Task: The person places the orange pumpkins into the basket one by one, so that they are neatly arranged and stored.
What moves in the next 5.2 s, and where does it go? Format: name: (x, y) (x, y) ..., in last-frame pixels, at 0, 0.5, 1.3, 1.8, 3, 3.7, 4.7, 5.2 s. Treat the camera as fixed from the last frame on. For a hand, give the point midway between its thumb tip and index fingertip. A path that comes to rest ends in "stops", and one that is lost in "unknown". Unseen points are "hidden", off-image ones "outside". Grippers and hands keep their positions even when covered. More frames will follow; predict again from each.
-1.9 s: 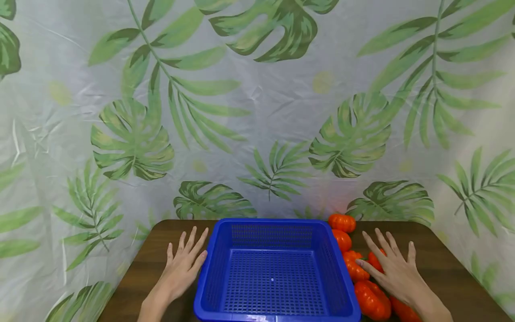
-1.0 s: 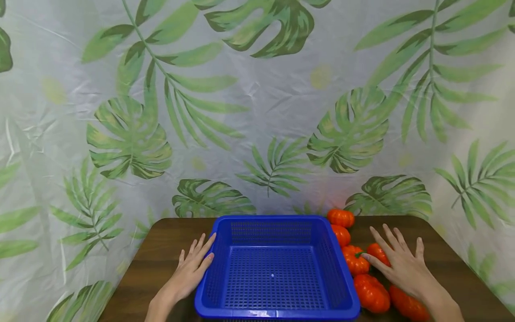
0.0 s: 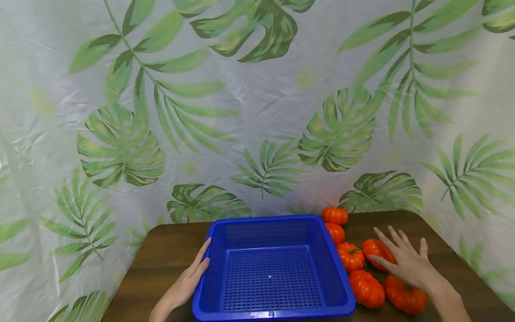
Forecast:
small orange pumpkin: (376, 252) (376, 252) (375, 249) (380, 250) (353, 231) (306, 224) (256, 230) (238, 239)
right hand: (372, 238) (366, 246) (370, 249) (375, 249) (358, 226) (313, 216) (264, 224) (247, 232)

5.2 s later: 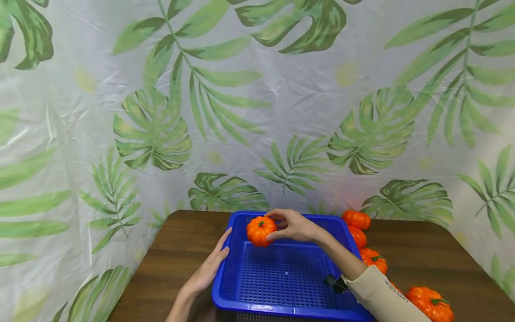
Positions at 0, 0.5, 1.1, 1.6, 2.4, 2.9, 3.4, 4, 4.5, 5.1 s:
small orange pumpkin: (261, 232) (255, 240) (255, 247) stops
right hand: (268, 227) (263, 235) (260, 241) (261, 242) (263, 238) (278, 222) (308, 209) (349, 203) (359, 211) (354, 214)

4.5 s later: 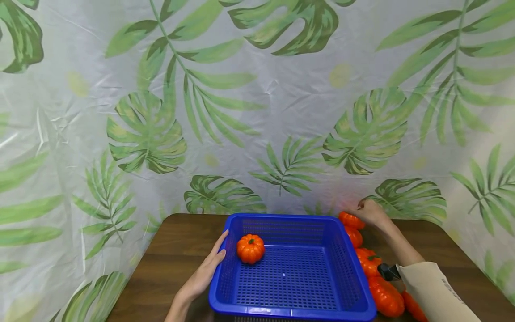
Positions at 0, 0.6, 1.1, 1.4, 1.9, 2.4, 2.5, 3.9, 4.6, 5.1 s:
small orange pumpkin: (351, 219) (351, 220) (352, 218) (353, 219) (353, 213) (341, 209) (338, 210) (312, 225) (301, 227) (294, 231)
right hand: (355, 211) (350, 214) (354, 215) (355, 214) (354, 210) (344, 205) (341, 206) (316, 221) (302, 224) (294, 229)

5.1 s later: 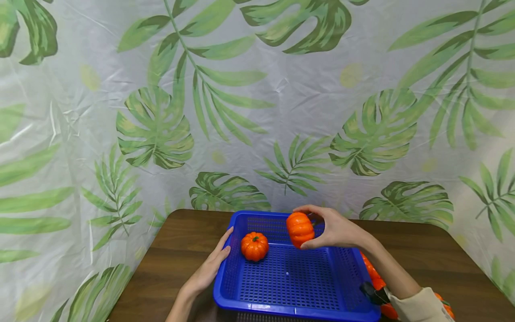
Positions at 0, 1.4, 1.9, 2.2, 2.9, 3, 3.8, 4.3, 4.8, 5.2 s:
small orange pumpkin: (300, 230) (289, 230) (285, 231) (285, 232) (285, 245) (285, 245) (283, 249) stops
right hand: (299, 228) (288, 226) (288, 226) (288, 228) (288, 240) (288, 241) (287, 245) (287, 243) (290, 238) (312, 218)

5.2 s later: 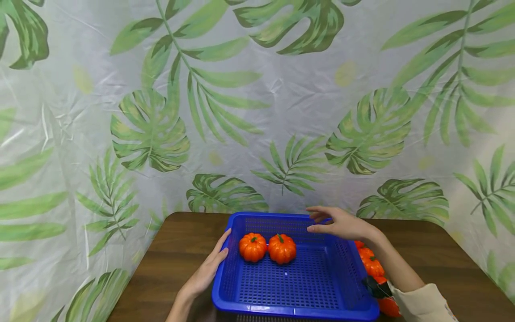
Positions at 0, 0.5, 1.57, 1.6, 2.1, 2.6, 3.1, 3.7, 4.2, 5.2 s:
right hand: (310, 218) (346, 225) (348, 231) (348, 231) (349, 232) (349, 234) (353, 235) (354, 233) (354, 234) (361, 237)

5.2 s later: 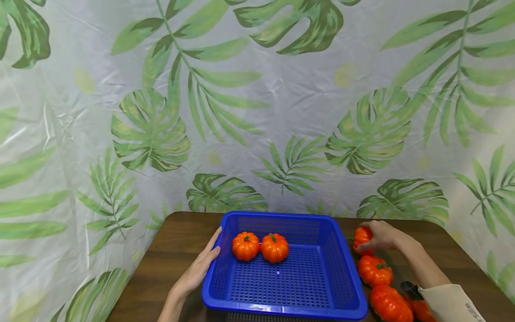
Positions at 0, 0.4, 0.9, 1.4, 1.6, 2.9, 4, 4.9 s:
small orange pumpkin: (364, 240) (360, 235) (353, 214) (331, 218) (321, 223) (303, 248) stops
right hand: (361, 237) (359, 231) (356, 211) (336, 214) (327, 220) (308, 245) (320, 237) (370, 259)

